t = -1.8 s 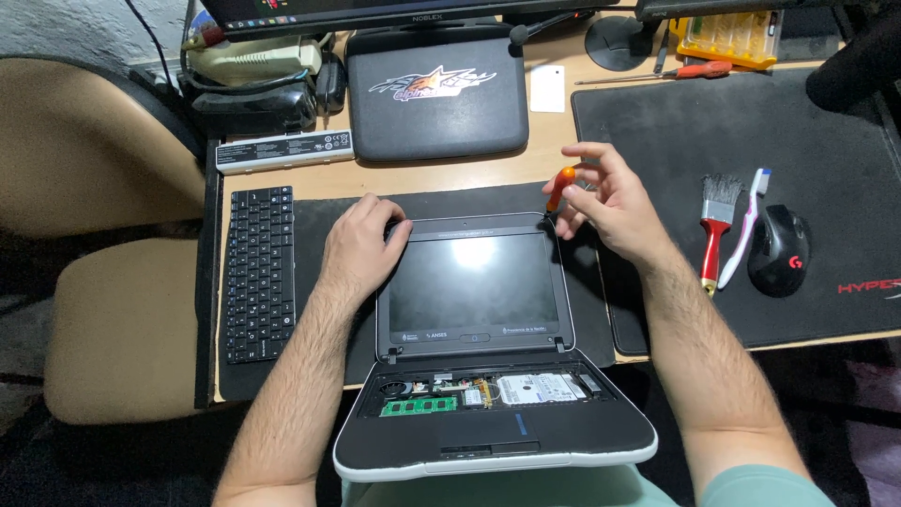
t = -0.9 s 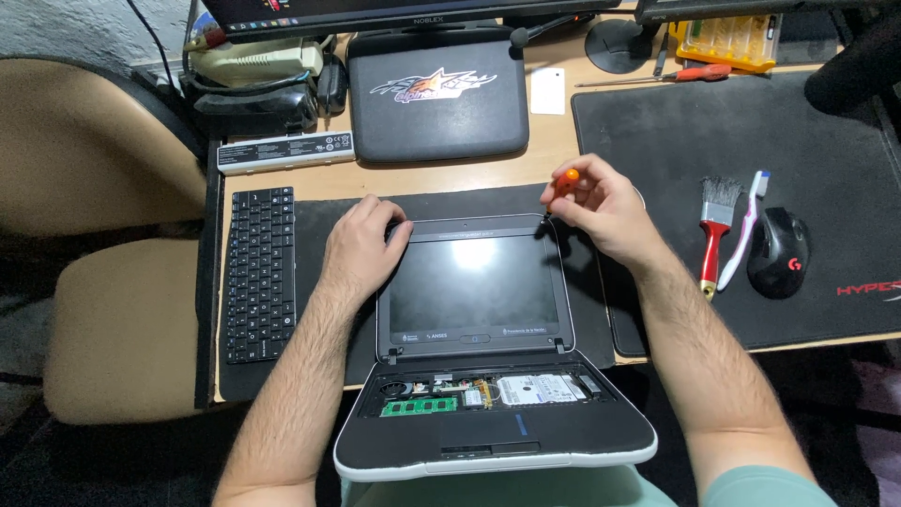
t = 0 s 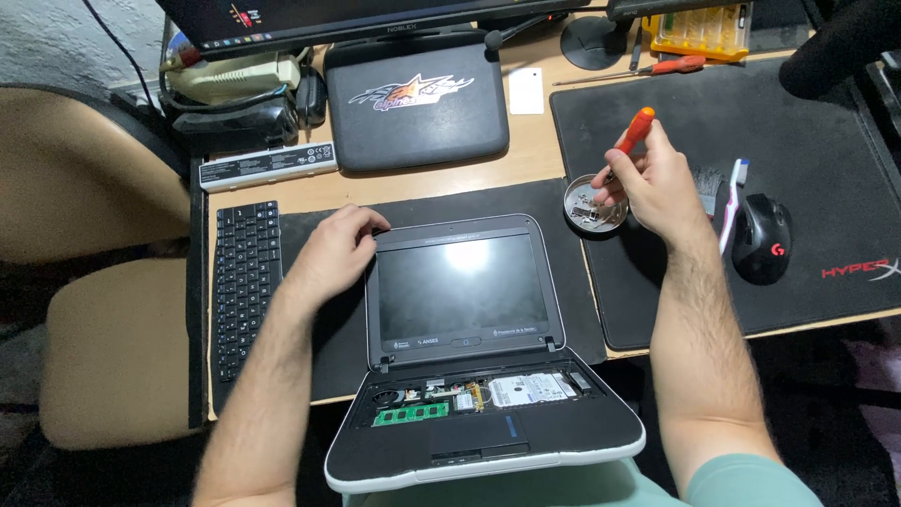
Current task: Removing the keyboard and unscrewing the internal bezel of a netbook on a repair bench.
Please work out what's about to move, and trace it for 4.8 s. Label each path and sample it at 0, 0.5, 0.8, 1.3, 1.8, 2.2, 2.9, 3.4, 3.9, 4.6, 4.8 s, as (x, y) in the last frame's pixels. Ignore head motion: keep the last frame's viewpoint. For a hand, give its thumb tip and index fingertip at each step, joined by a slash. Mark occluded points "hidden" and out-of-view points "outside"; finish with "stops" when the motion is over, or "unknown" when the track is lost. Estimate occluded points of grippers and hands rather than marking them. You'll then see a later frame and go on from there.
orange-handled screwdriver: (625, 146) (459, 199) (379, 199) (379, 203) (355, 216) (364, 211) (367, 208) (365, 209) (363, 208) (366, 208) (385, 205)
right hand: (608, 153)/(614, 150) (447, 226)/(435, 171) (372, 213)/(362, 178) (374, 219)/(369, 188) (335, 208)/(321, 195) (347, 211)/(344, 205) (353, 203)/(353, 191) (357, 190)/(347, 198) (365, 181)/(341, 191) (361, 184)/(342, 178) (355, 214)/(361, 211)

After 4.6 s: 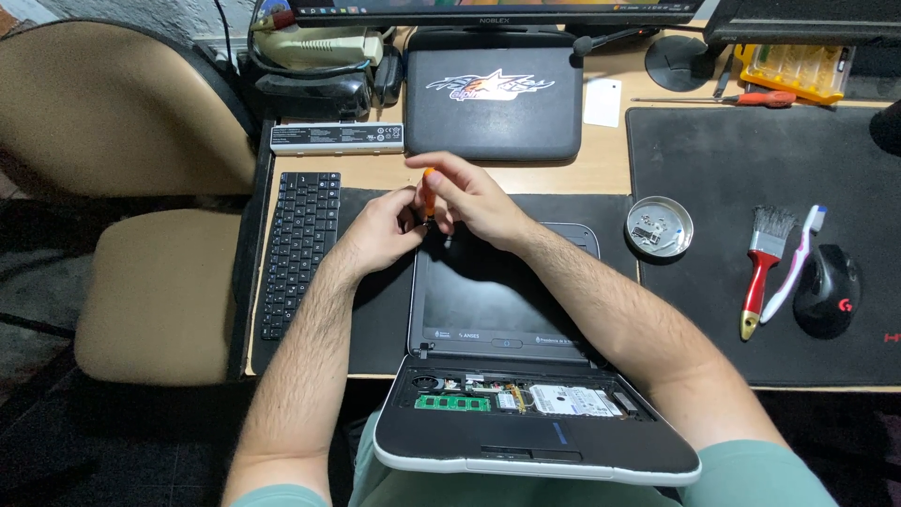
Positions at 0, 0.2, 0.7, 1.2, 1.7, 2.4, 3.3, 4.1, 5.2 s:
orange-handled screwdriver: (428, 197) (447, 197) (451, 184) (449, 187) (445, 189) (433, 194) (432, 195) (427, 200) (561, 190)
right hand: (429, 173)/(409, 164) (417, 202)/(423, 200) (427, 182)/(424, 191) (424, 186)/(423, 195) (421, 189)/(422, 197) (419, 198)/(418, 189) (418, 199)/(420, 191) (415, 200)/(417, 187) (570, 170)/(556, 173)

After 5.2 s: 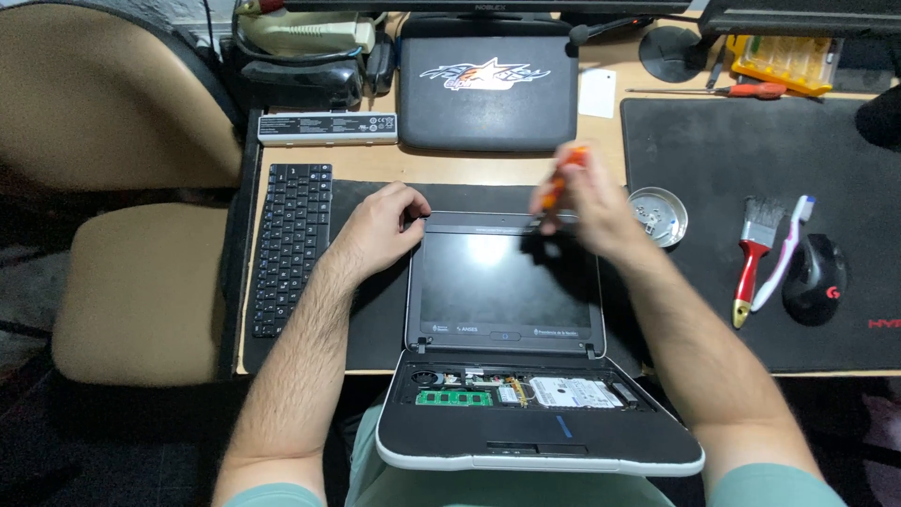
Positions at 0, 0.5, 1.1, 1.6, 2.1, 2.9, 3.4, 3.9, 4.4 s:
orange-handled screwdriver: (559, 183) (714, 178) (660, 241) (667, 287) (627, 342) (597, 348) (611, 365) (616, 355) (615, 346)
left hand: (418, 225)/(423, 214) (422, 219)/(423, 217) (438, 223)/(427, 217) (457, 214)/(444, 198) (425, 225)/(416, 204) (395, 279)/(395, 251) stops
right hand: (569, 163)/(553, 166) (694, 180)/(696, 181) (648, 240)/(627, 244) (647, 280)/(628, 277) (607, 342)/(631, 319) (613, 382)/(585, 352) (616, 388)/(622, 364) (617, 378)/(626, 360) (641, 353)/(605, 346)

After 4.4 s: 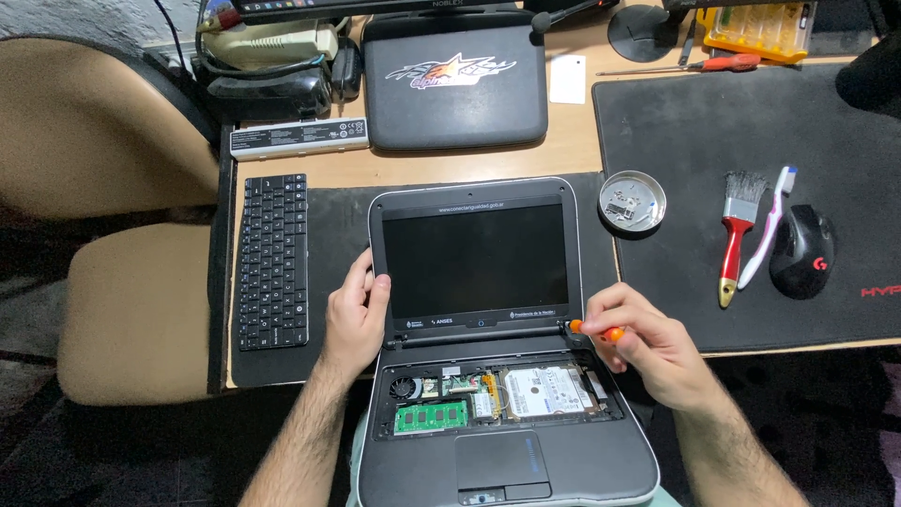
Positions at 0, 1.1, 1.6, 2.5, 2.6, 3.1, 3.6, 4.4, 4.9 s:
orange-handled screwdriver: (595, 331) (593, 329) (596, 329) (673, 246) (699, 214) (703, 205) (690, 214) (403, 307) (414, 319)
left hand: (376, 279)/(374, 252) (375, 280)/(374, 254) (376, 280)/(374, 253) (376, 280)/(373, 252) (381, 280)/(379, 246) (382, 279)/(379, 245) (387, 309)/(397, 268) (397, 342)/(397, 263) (405, 344)/(391, 258)
right hand: (620, 336)/(587, 332) (624, 332)/(580, 326) (599, 349)/(599, 316) (714, 239)/(684, 224) (666, 208)/(682, 207) (682, 194)/(685, 199) (653, 204)/(659, 205) (402, 321)/(385, 300) (416, 329)/(402, 316)

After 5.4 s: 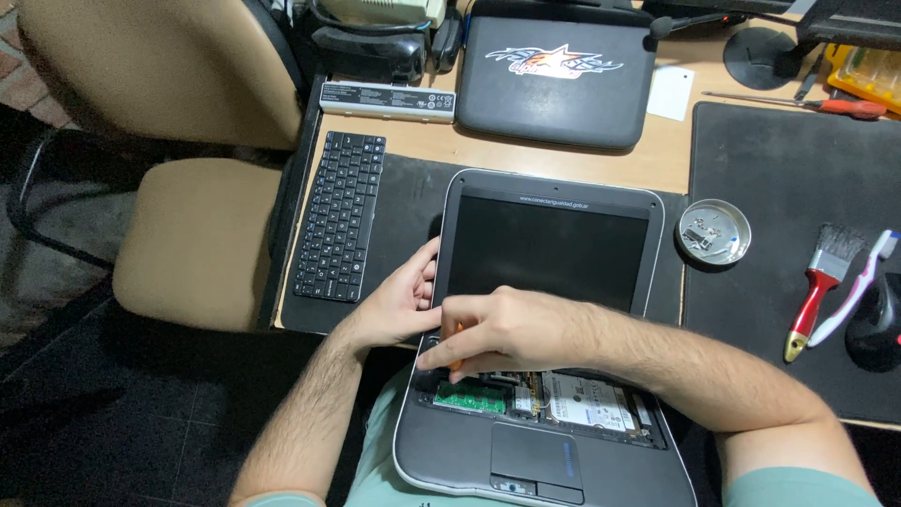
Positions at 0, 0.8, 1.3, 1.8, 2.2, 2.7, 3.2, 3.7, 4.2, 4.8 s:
orange-handled screwdriver: (453, 352) (450, 333) (460, 340) (449, 336) (449, 337) (457, 335) (451, 311) (472, 286) (475, 282) (757, 249)
left hand: (458, 319)/(455, 233) (456, 324)/(452, 233) (454, 320)/(453, 232) (451, 323)/(449, 232) (454, 320)/(450, 233) (452, 321)/(452, 232) (451, 320)/(449, 235) (453, 313)/(453, 238) (453, 311)/(453, 236) (453, 293)/(457, 236)
right hand: (454, 377)/(424, 368) (445, 337)/(436, 344) (454, 371)/(446, 343) (446, 346)/(428, 345) (447, 340)/(420, 344) (451, 366)/(449, 339) (449, 313)/(414, 300) (480, 283)/(444, 288) (485, 276)/(451, 285) (824, 244)/(779, 229)

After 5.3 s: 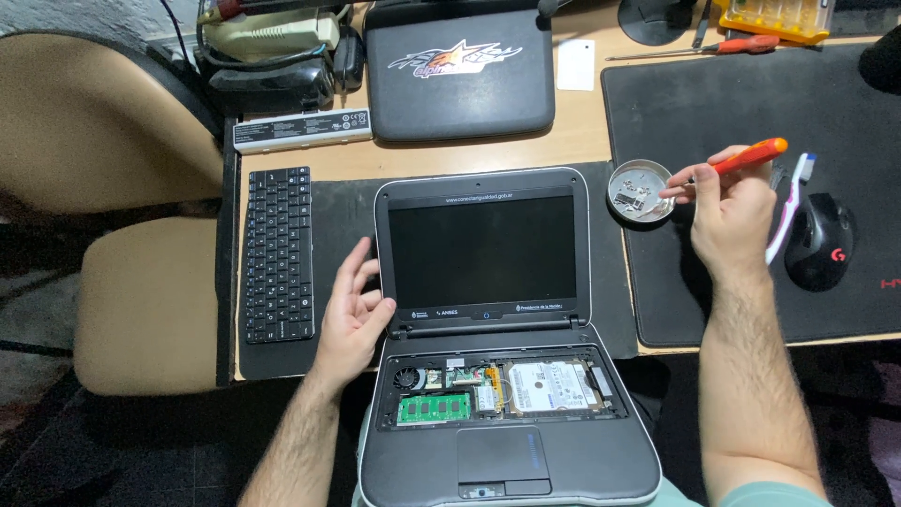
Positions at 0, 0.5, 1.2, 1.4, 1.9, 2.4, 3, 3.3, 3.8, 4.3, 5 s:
orange-handled screwdriver: (729, 165) (664, 176) (602, 164) (583, 162) (592, 183) (588, 194) (579, 189) (589, 180) (582, 176) (582, 175) (590, 164)
open netbook without keyboard: (490, 337) (492, 337) (493, 349) (494, 370) stops
left hand: (392, 300)/(365, 241) (454, 252)/(436, 189) (487, 224)/(486, 206) (491, 233)/(490, 225) (483, 231)/(485, 226) (483, 231)/(486, 226) (483, 230)/(485, 226) (482, 230)/(485, 225) (481, 230)/(486, 225) (433, 228)/(440, 225) (434, 230)/(440, 228)
right hand: (705, 160)/(712, 166) (618, 220)/(649, 160) (584, 185)/(589, 181) (565, 189)/(582, 128) (573, 201)/(590, 164) (566, 205)/(588, 181) (570, 208)/(574, 162) (566, 203)/(575, 137) (563, 205)/(568, 129) (568, 205)/(577, 126) (562, 198)/(587, 124)

